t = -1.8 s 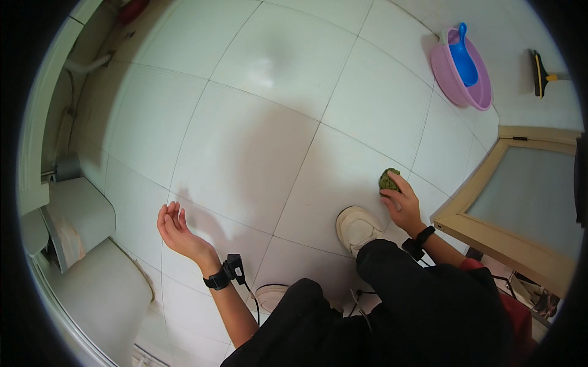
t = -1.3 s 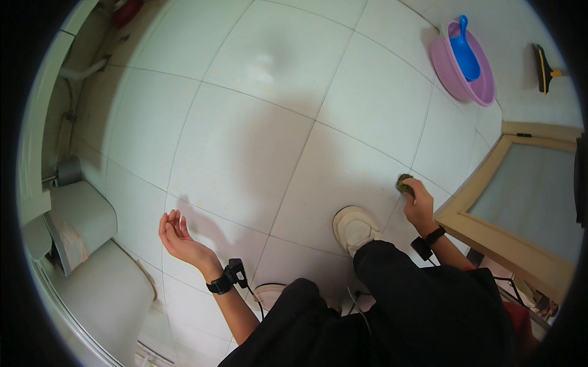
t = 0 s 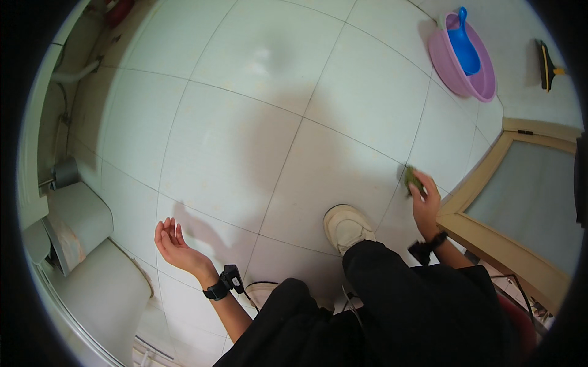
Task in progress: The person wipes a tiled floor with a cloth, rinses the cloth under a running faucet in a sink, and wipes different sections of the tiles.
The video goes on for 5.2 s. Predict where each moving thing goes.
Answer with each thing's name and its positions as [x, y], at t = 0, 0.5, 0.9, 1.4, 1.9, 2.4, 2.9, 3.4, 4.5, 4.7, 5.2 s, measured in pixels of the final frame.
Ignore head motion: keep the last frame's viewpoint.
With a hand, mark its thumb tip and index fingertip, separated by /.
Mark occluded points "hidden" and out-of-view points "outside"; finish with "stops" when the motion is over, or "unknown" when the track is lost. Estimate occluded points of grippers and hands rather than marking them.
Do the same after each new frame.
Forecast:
green cloth: [413, 182] [407, 215] [400, 153] [406, 197] [367, 121] [341, 178] [367, 72] [319, 135] [248, 209] [271, 223] [351, 216]
left hand: [161, 234]/[161, 221] [167, 231]/[166, 219] [163, 232]/[163, 220] [166, 233]/[167, 222] [169, 232]/[169, 220] [166, 232]/[165, 219] [171, 230]/[171, 219] [171, 230]/[171, 219] [181, 217]/[172, 206] [179, 199]/[172, 188] [174, 206]/[170, 194]
right hand: [411, 186]/[412, 173] [412, 225]/[405, 216] [401, 158]/[403, 145] [406, 208]/[404, 197] [365, 123]/[369, 111] [351, 187]/[339, 182] [366, 70]/[371, 61] [329, 146]/[316, 136] [261, 215]/[246, 212] [283, 235]/[267, 232] [361, 232]/[350, 223]

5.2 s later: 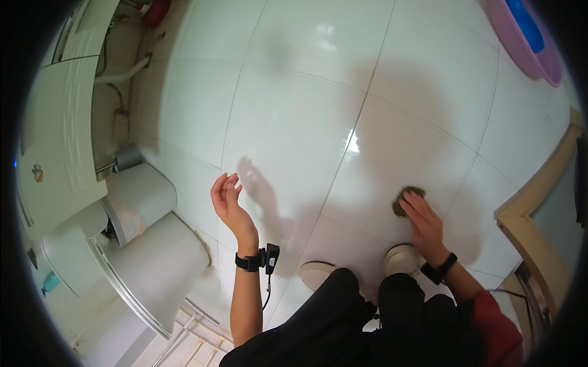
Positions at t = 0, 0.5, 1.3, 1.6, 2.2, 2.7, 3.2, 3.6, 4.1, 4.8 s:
green cloth: [408, 201] [253, 192] [240, 226] [292, 231] [288, 263] [274, 226] [284, 270] [265, 207] [272, 220] [271, 184]
left hand: [229, 184]/[226, 173] [215, 231]/[212, 225] [249, 271]/[245, 267] [250, 281]/[247, 278] [255, 275]/[252, 271] [251, 275]/[248, 271] [248, 290]/[244, 287] [246, 281]/[243, 277] [242, 266]/[239, 261] [242, 261]/[239, 255]
right hand: [418, 220]/[407, 208] [267, 202]/[260, 201] [248, 220]/[244, 223] [299, 226]/[297, 231] [294, 258]/[293, 257] [279, 224]/[277, 224] [288, 268]/[288, 267] [282, 217]/[278, 220] [281, 224]/[281, 222] [281, 182]/[272, 180]

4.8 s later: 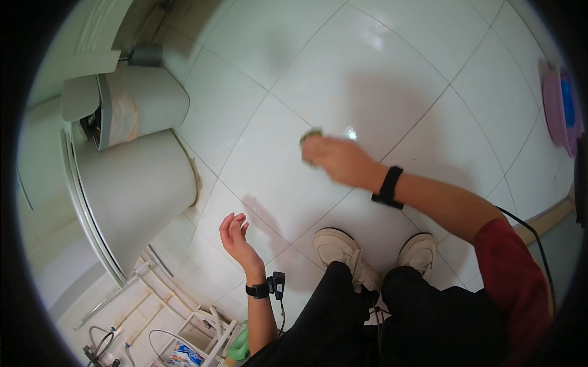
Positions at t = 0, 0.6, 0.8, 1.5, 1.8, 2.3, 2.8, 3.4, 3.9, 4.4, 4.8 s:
green cloth: [311, 146] [430, 151] [494, 188] [453, 189] [439, 180] [441, 212] [490, 156] [484, 246] [465, 198] [465, 204] [403, 186]
left hand: [233, 224]/[232, 215] [248, 193]/[248, 184] [265, 176]/[267, 166] [367, 201]/[375, 182] unknown
right hand: [325, 148]/[314, 142] [422, 171]/[419, 151] [482, 196]/[490, 178] [439, 206]/[432, 191] [449, 204]/[443, 184] [444, 231]/[436, 219] [488, 179]/[487, 158] [483, 254]/[486, 238] [461, 216]/[461, 200] [459, 222]/[461, 205] [401, 214]/[395, 200]

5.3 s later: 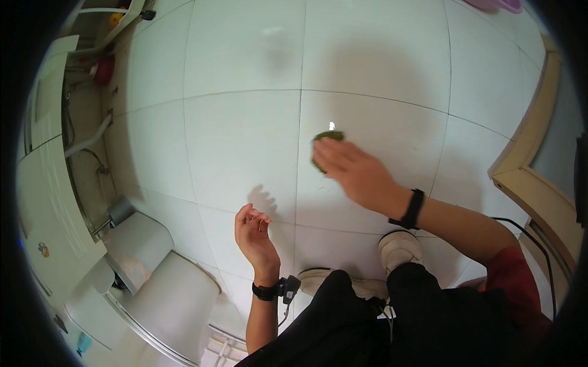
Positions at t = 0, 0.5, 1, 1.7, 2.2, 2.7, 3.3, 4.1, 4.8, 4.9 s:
green cloth: [327, 150] [321, 210] [365, 174] [359, 223] [384, 205] [423, 174] [477, 193] [470, 207] [423, 217] [431, 221]
left hand: [251, 222]/[251, 204] [246, 224]/[245, 209] [247, 225]/[248, 210] [241, 218]/[239, 204] [243, 217]/[240, 204] [237, 216]/[239, 201] [245, 215]/[243, 201] stops
right hand: [334, 173]/[320, 156] [338, 229]/[323, 225] [378, 188]/[358, 181] [373, 232]/[373, 234] [399, 224]/[386, 224] [424, 196]/[410, 188] [473, 201]/[480, 182] [473, 219]/[465, 206] [428, 232]/[418, 221] [433, 236]/[424, 227]

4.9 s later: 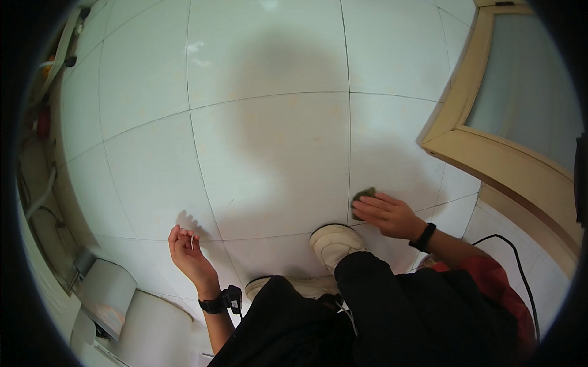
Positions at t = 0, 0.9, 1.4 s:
green cloth: [364, 203] [366, 213] [424, 191]
right hand: [371, 217]/[357, 210] [378, 229]/[362, 226] [427, 205]/[418, 199]

